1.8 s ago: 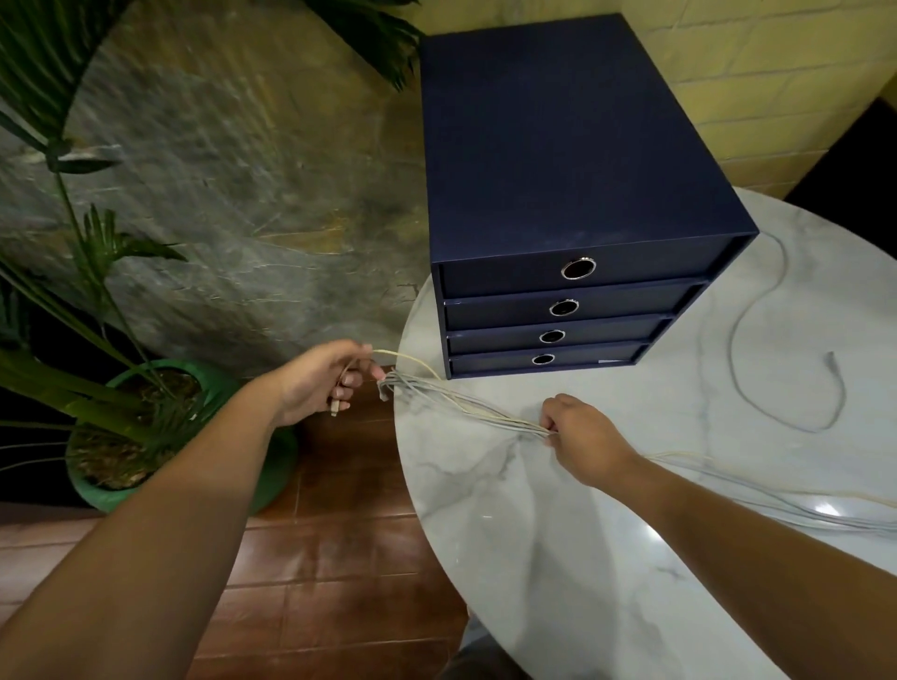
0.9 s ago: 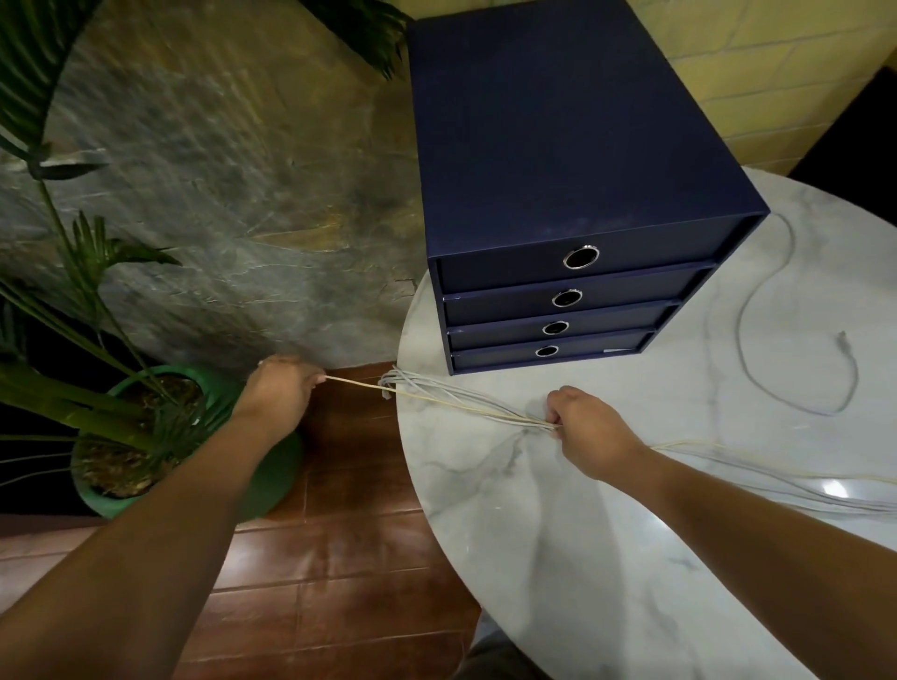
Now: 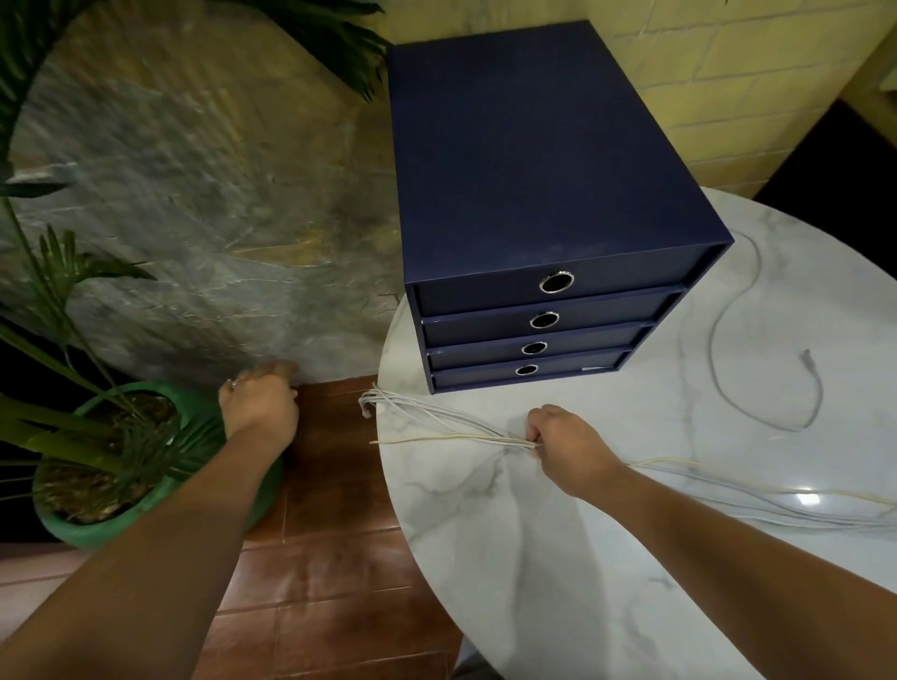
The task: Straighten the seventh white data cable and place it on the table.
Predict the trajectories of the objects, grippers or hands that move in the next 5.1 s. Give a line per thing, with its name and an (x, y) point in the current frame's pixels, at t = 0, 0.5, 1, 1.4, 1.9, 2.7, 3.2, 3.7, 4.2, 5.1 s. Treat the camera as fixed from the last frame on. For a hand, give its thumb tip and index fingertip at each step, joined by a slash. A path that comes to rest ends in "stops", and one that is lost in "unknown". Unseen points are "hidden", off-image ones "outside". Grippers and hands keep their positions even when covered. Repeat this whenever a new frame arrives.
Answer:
bundle of white data cables: (527, 443) (526, 441) (526, 444) (526, 442) (558, 453) (738, 511) stops
white data cable: (722, 311) (722, 311) (722, 311) (722, 311) (722, 311) (758, 292) (833, 289) (870, 287) (795, 315) outside
left hand: (285, 389)/(287, 369) (384, 487)/(370, 417) (352, 376)/(363, 365) (363, 394)/(363, 362) (422, 406)/(434, 412) (742, 432)/(748, 432) (863, 421)/(840, 418) (830, 367)/(814, 388) (776, 314)/(742, 331) (834, 225)/(800, 264)
right hand: (551, 448)/(534, 444) (544, 445)/(531, 441) (544, 445)/(532, 443) (540, 446)/(531, 441) (563, 450)/(560, 436) (828, 424)/(811, 425) (857, 386)/(848, 385) (849, 369)/(855, 369) outside/(885, 334) outside

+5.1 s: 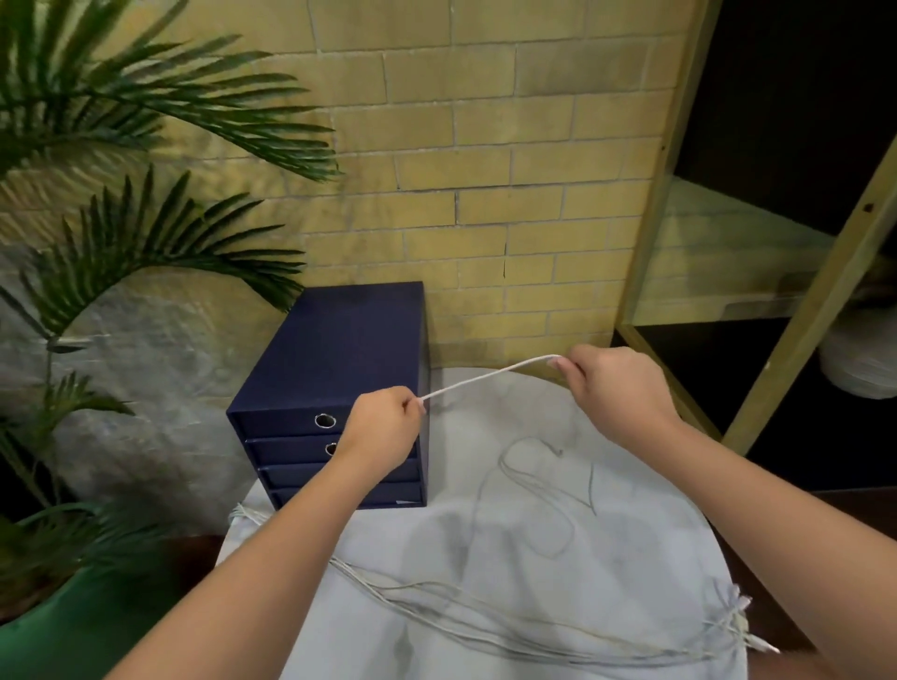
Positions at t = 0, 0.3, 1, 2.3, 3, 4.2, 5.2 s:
white data cable: (540, 359) (535, 361) (525, 371) (533, 360) (521, 368) (513, 343) (504, 366)
left hand: (408, 392)/(414, 413) (411, 397)/(427, 410) (486, 386)/(500, 393) (445, 426)/(436, 453) (448, 359)/(451, 371) (448, 355)/(443, 382) (498, 370)/(499, 390)
right hand: (554, 355)/(581, 379) (548, 362)/(577, 383) (533, 369)/(543, 376) (554, 356)/(564, 364) (550, 368)/(554, 378) (536, 341)/(548, 353) (513, 363)/(518, 371)

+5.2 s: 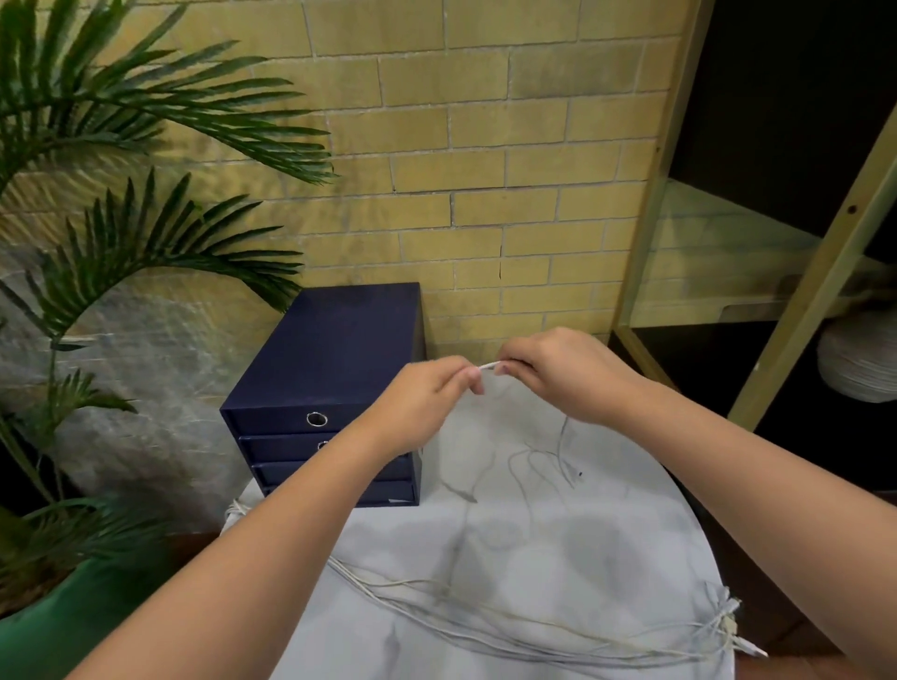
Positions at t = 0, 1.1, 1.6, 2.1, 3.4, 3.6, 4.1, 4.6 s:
white data cable: (491, 366) (516, 327) (491, 325) (478, 339) (467, 373) (484, 366) (479, 363) (436, 372)
left hand: (480, 369)/(482, 390) (363, 320)/(368, 344) (427, 322)/(435, 335) (424, 314)/(421, 340) (443, 360)/(445, 374) (472, 362)/(465, 373) (457, 354)/(431, 382) (415, 350)/(393, 368)
right hand: (495, 363)/(502, 371) (580, 326)/(572, 342) (546, 331)/(545, 351) (519, 351)/(528, 372) (562, 367)/(567, 392) (540, 366)/(548, 393) (564, 368)/(572, 391) (538, 476)/(549, 471)

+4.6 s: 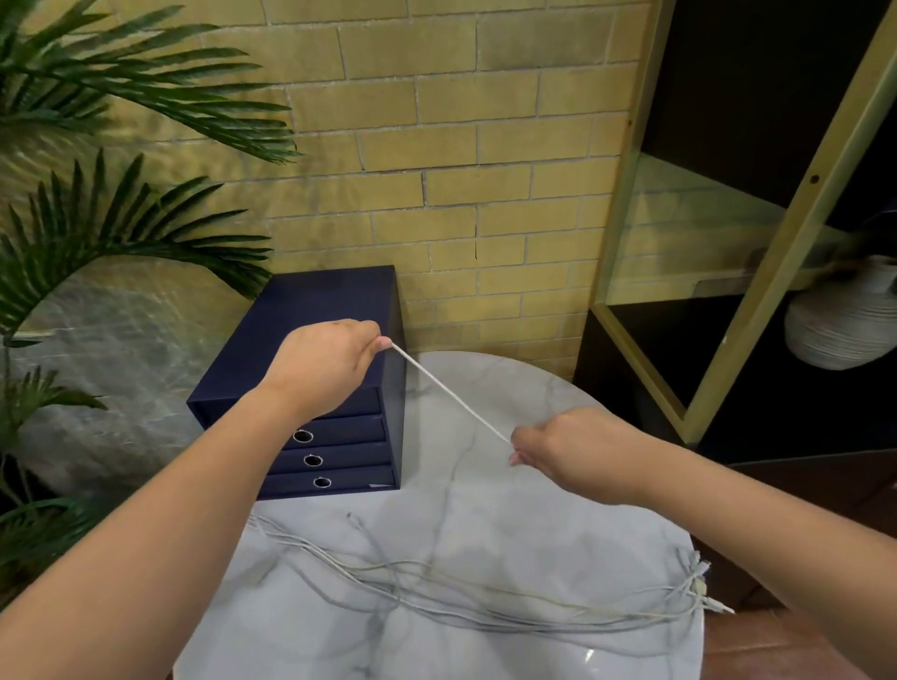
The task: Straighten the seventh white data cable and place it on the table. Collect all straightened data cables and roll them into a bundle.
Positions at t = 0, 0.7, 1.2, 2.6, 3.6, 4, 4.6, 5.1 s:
bundle of white data cables: (448, 608) (448, 608) (448, 608) (432, 592) (389, 583) (396, 583) (412, 587) (448, 596)
white data cable: (406, 356) (417, 396) (417, 526) (407, 573) hidden hidden hidden hidden
left hand: (384, 334)/(362, 353) (393, 362)/(369, 375) (378, 511)/(374, 519) (390, 563)/(391, 565) (239, 484)/(237, 485) (320, 536)/(332, 518) (480, 612)/(484, 560) (545, 635)/(534, 580)
right hand: (510, 455)/(523, 450) (522, 511)/(518, 498) (664, 552)/(654, 557) (458, 605)/(460, 569) (442, 625)/(456, 590) (437, 621)/(451, 587) (553, 646)/(543, 560) (654, 652)/(621, 571)

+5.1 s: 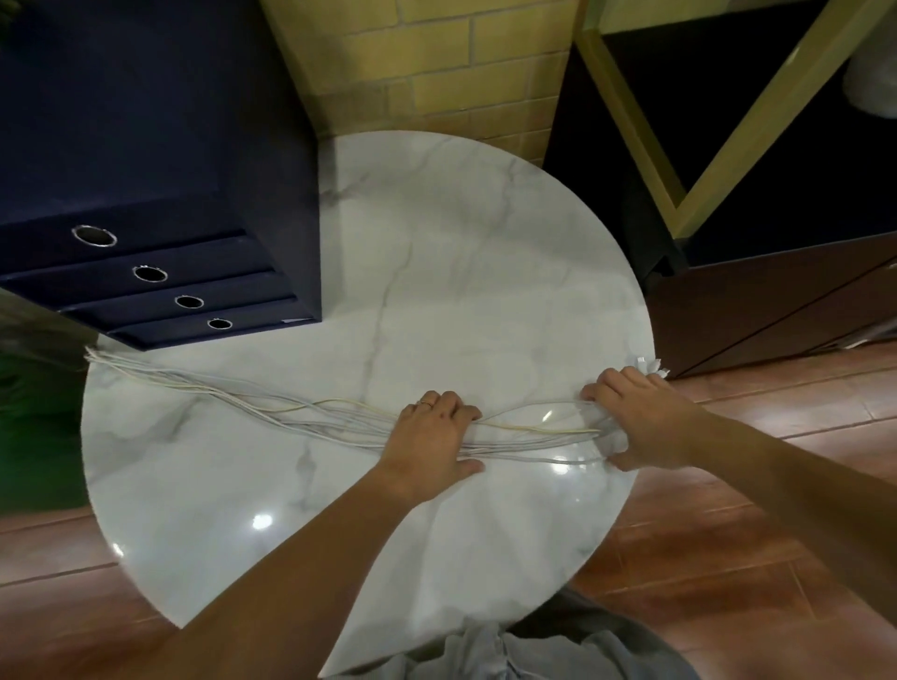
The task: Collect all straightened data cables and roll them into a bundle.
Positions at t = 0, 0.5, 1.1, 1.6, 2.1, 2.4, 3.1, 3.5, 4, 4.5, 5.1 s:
bundle of white data cables: (381, 435) (401, 436) (390, 408) outside (494, 26) (499, 167) (318, 248) (258, 143) (341, 206) (332, 245) (262, 120)
left hand: (488, 457)/(480, 405) (529, 447)/(515, 419) (506, 368)/(495, 358) outside outside outside outside outside outside outside unknown
right hand: (599, 461)/(575, 388) (601, 430)/(601, 408) (592, 397)/(591, 391) outside/(695, 40) outside outside outside/(292, 69) outside outside/(160, 7) outside/(157, 13) outside

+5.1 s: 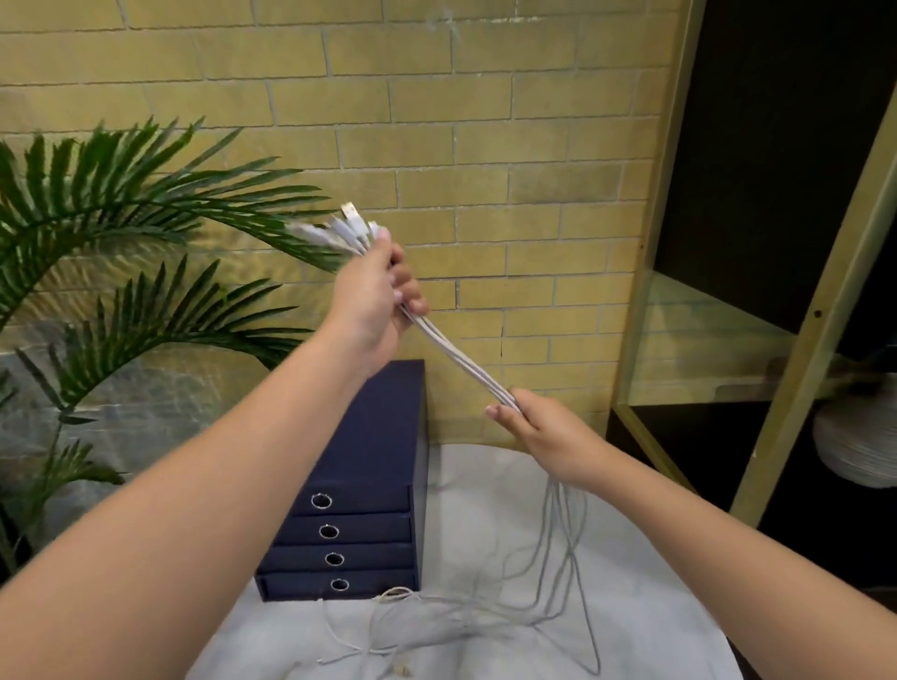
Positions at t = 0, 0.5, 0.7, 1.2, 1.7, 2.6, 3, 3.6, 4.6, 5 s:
bundle of white data cables: (558, 491) (496, 345) (473, 352) (458, 352) (416, 387) (467, 355) (482, 361) (479, 388) (536, 380) (503, 423)
left hand: (382, 228)/(398, 256) (248, 133)/(271, 152) (232, 131)/(259, 150) (196, 90)/(229, 110) (277, 121)/(301, 144) (249, 85)/(279, 108) (240, 91)/(272, 111) (256, 145)/(272, 171) (253, 398)/(262, 416) (382, 502)/(344, 571)
right hand: (486, 405)/(513, 427) (515, 381)/(537, 403) (514, 400)/(528, 416) (541, 447)/(543, 460) (513, 510)/(514, 453) (469, 364)/(465, 384) (473, 376)/(498, 382) (486, 403)/(512, 422) (552, 378)/(566, 395) (509, 412)/(520, 421)

